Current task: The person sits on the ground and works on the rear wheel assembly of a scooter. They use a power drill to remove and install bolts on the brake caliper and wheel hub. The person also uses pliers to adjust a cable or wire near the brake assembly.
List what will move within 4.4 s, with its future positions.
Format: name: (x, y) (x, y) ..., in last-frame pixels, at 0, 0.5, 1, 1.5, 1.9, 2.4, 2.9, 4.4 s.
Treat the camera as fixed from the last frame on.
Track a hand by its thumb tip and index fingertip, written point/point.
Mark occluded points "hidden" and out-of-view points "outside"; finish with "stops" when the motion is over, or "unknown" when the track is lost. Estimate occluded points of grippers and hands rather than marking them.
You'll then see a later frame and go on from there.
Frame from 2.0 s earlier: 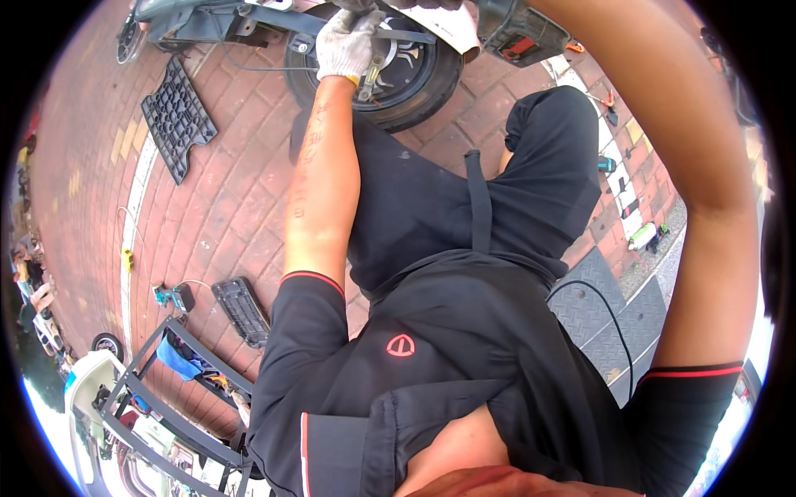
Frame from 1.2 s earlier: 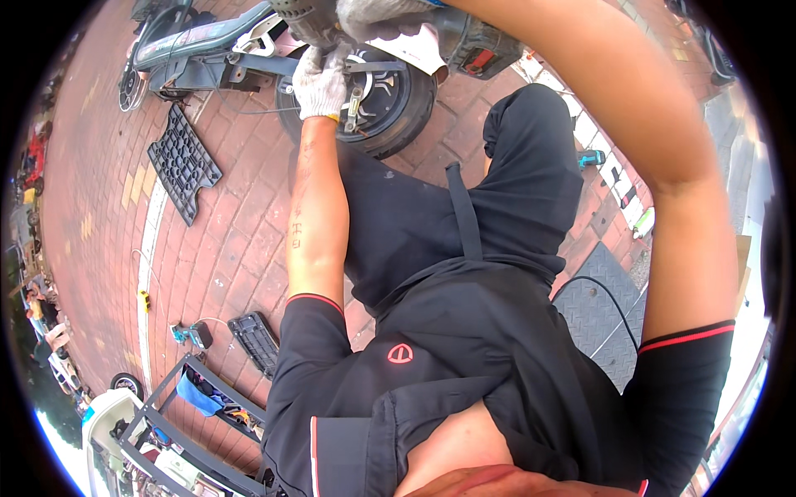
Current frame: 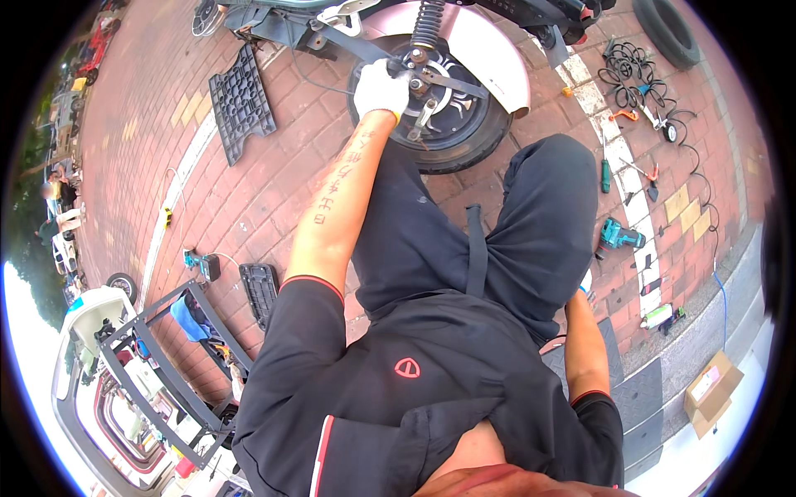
grey cordless impact wrench: (588, 274) (574, 298) stops
slim black long socket: (396, 67) (397, 59) (369, 65) (407, 97) (515, 107) (480, 141) (492, 145) hidden
left hand: (408, 74)/(394, 69) (407, 64)/(398, 56) (386, 63)/(387, 62) (427, 103)/(424, 97) (516, 123)/(521, 115) (491, 149)/(489, 147) (502, 153)/(498, 153) (466, 211)/(462, 202)
right hand: (569, 252)/(570, 251) (600, 206)/(605, 203) (447, 73)/(449, 66) (436, 85)/(427, 90) (576, 117)/(565, 121) (608, 258)/(603, 262) (578, 244)/(580, 240) (515, 315)/(517, 315)

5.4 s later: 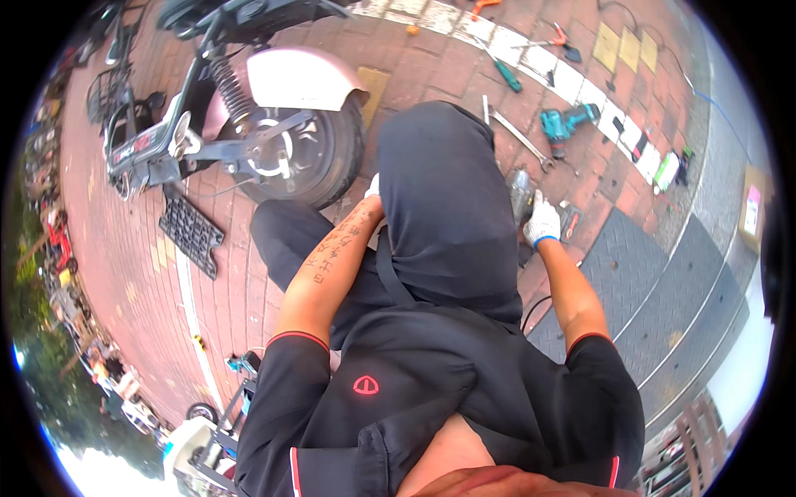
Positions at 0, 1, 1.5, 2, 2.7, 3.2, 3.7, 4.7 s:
grey cordless impact wrench: (520, 196) (384, 172) (352, 160) (236, 161) (132, 204) (149, 183) (154, 183) (150, 189)
thick dark steel socket: (529, 209) (250, 166) (236, 182) (251, 155) (228, 179) (215, 179) (214, 179) (215, 166)
left hand: (414, 185)/(408, 175) (222, 170)/(236, 160) (232, 170)/(246, 162) (247, 130)/(259, 111) (226, 142)/(256, 142) (243, 147)/(230, 145) (237, 148)/(230, 151) (240, 122)/(237, 125)
right hand: (532, 221)/(540, 189) (453, 142)/(413, 114) (382, 178)/(359, 133) (300, 143)/(292, 105) (163, 181)/(159, 160) (190, 203)/(194, 173) (186, 193)/(188, 157) (192, 177)/(193, 171)

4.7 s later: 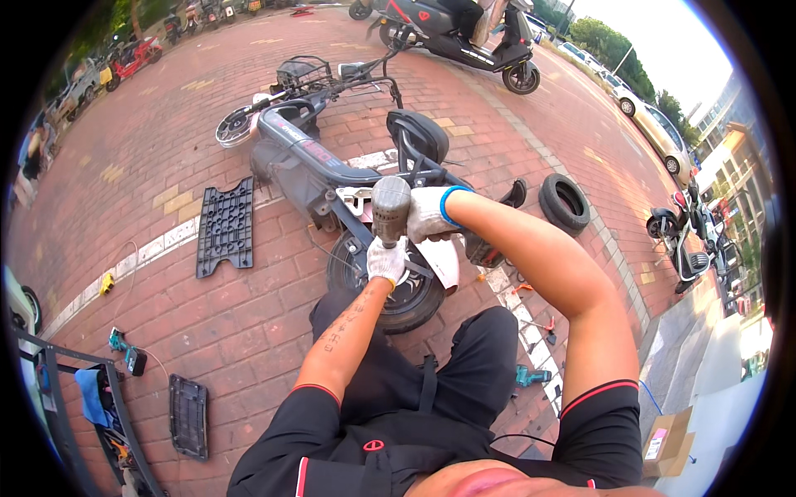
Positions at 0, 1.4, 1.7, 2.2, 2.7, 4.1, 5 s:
grey cordless impact wrench: (396, 209) (429, 234) (427, 235) (428, 234) (432, 229) (532, 313) hidden
thick dark steel socket: (389, 242) hidden hidden hidden hidden (473, 336) (443, 340)
left hand: (405, 239)/(395, 237) (399, 242)/(406, 238) (391, 237)/(399, 230) (399, 238)/(408, 232) (393, 231)/(402, 224) (479, 348)/(470, 342) (451, 347)/(433, 348)
right hand: (423, 241)/(426, 239) (437, 242)/(431, 242) (438, 243)/(431, 242) (439, 248)/(433, 245) (444, 246)/(438, 242) (532, 329)/(530, 323) (493, 445)/(495, 441)

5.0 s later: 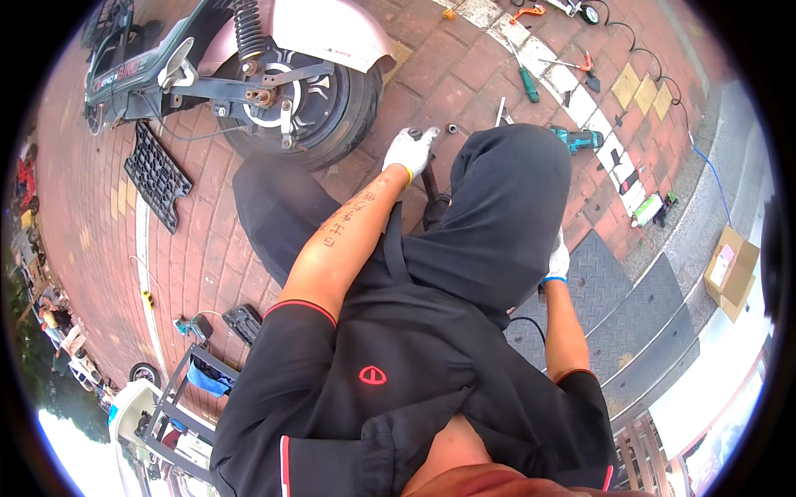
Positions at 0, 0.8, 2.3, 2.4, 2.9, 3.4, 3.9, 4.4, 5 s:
thick dark steel socket: (415, 134) (415, 204) stops
small rusty axle plate: (259, 96) hidden (262, 79) (286, 69) (401, 41) hidden hidden hidden hidden
left hand: (439, 131)/(420, 135) (300, 91)/(284, 82) (271, 86)/(254, 80) (317, 79)/(297, 62) (422, 64)/(407, 20) (311, 98)/(294, 84) (274, 105)/(258, 94) (280, 102)/(260, 90) (277, 97)/(262, 87)
right hand: (541, 238)/(544, 230) (552, 180)/(549, 176) (373, 72)/(371, 68) (362, 62)/(358, 63) (421, 44)/(411, 48) (501, 110)/(500, 110) unknown

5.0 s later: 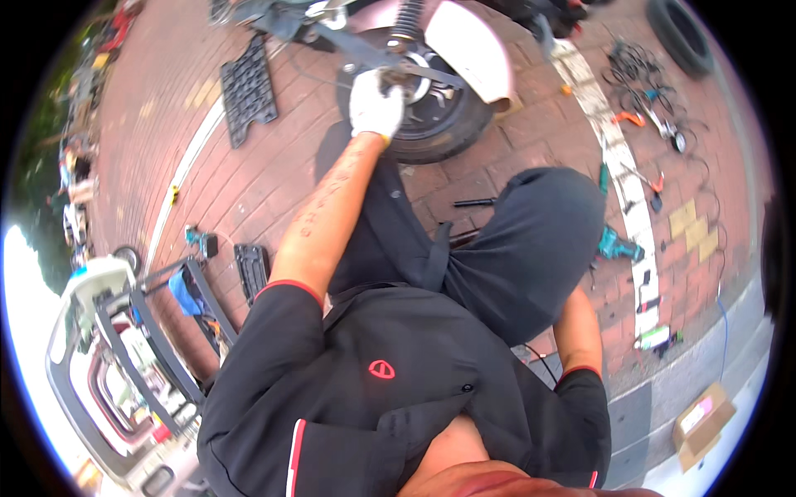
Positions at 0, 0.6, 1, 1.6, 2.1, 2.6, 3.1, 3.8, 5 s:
grey cordless impact wrench: hidden (513, 313) (514, 313) hidden hidden (677, 272) (331, 155) (313, 172) (296, 128)
slim black long socket: (474, 203) (474, 203) (474, 203) (474, 203) (489, 201) (475, 128) (334, 129) (315, 136) (328, 99)
left hand: (396, 87)/(387, 71) (374, 89)/(363, 73) (376, 84)/(368, 70) (472, 164)/(480, 152) (470, 204)/(470, 203) (458, 138)/(461, 131) (310, 152)/(319, 137) (312, 144)/(316, 121) (324, 104)/(336, 95)
right hand: (530, 225)/(531, 222) (544, 289)/(556, 283) (515, 336)/(528, 331) (517, 325)/(532, 324) (549, 327)/(548, 332) (670, 258)/(682, 235) (410, 176)/(429, 137) (399, 181)/(408, 166) (365, 122)/(380, 112)

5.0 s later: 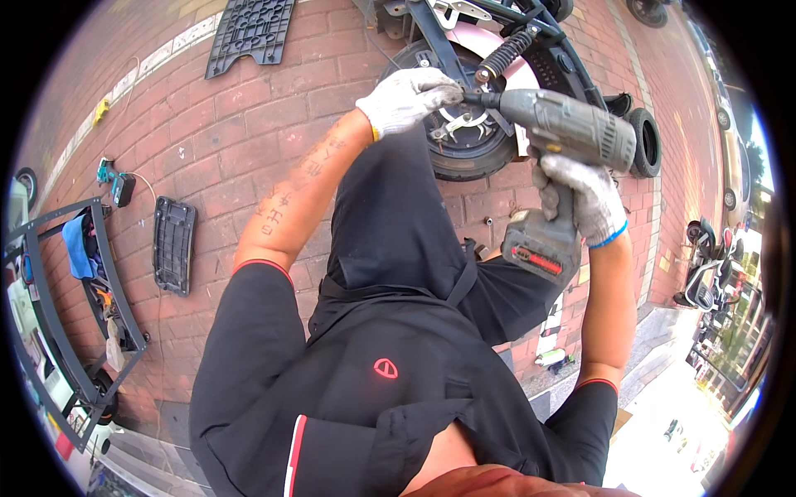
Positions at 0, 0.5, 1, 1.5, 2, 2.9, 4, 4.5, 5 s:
grey cordless impact wrench: (562, 149) (507, 94) (458, 42) (452, 30) (453, 25) (459, 22) (486, 33) (615, 146) (602, 282)
slim black long socket: (475, 98) hidden hidden hidden (426, 60) (431, 57) (430, 55) hidden hidden
left hand: (453, 94)/(455, 91) (436, 57)/(445, 54) (426, 62)/(421, 58) (416, 58)/(425, 66) (413, 58)/(418, 65) (417, 61)/(422, 68) (415, 61)/(419, 64) (423, 60)/(432, 64) (421, 57)/(423, 66)
right hand: (550, 161)/(539, 152) (473, 46)/(473, 46) (444, 50)/(446, 45) (469, 53)/(467, 48) (474, 65)/(467, 61) (475, 63)/(479, 66) (480, 67)/(483, 70) (593, 153)/(591, 150) (600, 269)/(598, 267)

